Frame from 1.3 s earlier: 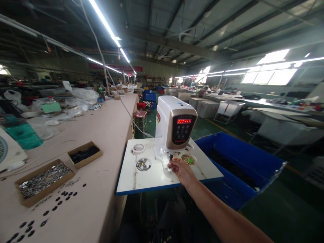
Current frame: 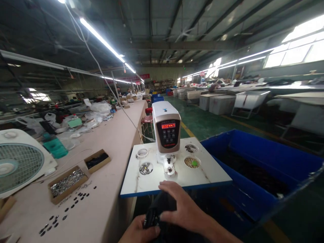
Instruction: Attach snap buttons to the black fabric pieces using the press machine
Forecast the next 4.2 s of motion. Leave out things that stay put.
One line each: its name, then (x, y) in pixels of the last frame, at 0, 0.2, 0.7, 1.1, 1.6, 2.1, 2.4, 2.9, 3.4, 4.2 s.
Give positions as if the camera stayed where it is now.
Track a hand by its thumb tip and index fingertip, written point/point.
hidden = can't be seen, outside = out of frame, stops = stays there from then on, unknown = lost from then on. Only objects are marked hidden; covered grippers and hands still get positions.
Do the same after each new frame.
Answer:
black printed fabric piece: (158, 217) (166, 224) (170, 214) (172, 202) (171, 196) (173, 196) (173, 197) (170, 198) (170, 199) (171, 201)
left hand: (165, 231)/(164, 232) (170, 220)/(167, 221) (175, 194)/(174, 197) (173, 177)/(173, 180) (169, 167)/(169, 169) (169, 167)/(170, 168) (169, 167)/(169, 168) (170, 166)/(169, 168) (169, 167)/(167, 170) (168, 167)/(165, 168)
right hand: (164, 211)/(160, 186) (166, 227)/(162, 205) (174, 195)/(175, 195) (173, 177)/(172, 179) (171, 166)/(170, 167) (171, 164)/(170, 166) (171, 162)/(170, 165) (171, 162)/(171, 166) (171, 163)/(170, 165) (171, 164)/(171, 162)

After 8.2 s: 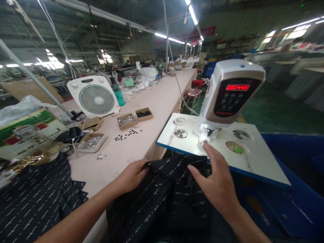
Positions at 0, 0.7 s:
black printed fabric piece: (165, 197) (144, 210)
left hand: (148, 166)/(148, 171) (150, 188)/(146, 189)
right hand: (186, 166)/(195, 147) (162, 183)/(164, 180)

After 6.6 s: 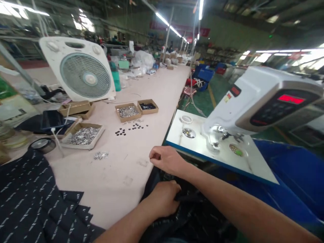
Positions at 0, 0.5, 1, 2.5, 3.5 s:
black printed fabric piece: hidden (203, 239) outside (201, 237) (199, 234)
small metal snap part: (150, 159) (202, 216) (208, 230) hidden hidden
right hand: (154, 160)/(152, 161) (205, 218)/(202, 207) (210, 233)/(206, 219) outside/(193, 216) (207, 239)/(193, 213)

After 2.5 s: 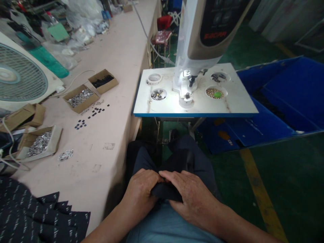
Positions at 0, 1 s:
left hand: (157, 184)/(163, 185) (168, 193)/(164, 185)
right hand: (170, 196)/(158, 174) (170, 188)/(160, 171)

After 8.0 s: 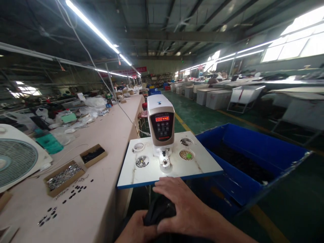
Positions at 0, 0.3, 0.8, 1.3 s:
black printed fabric piece: (161, 215) (166, 215) (170, 197) (171, 190)
left hand: (166, 228)/(159, 227) (167, 207)/(161, 205) (167, 178)/(164, 180) (167, 170)/(165, 173)
right hand: (161, 220)/(154, 187) (171, 202)/(168, 199) (167, 175)/(169, 178) (167, 168)/(169, 173)

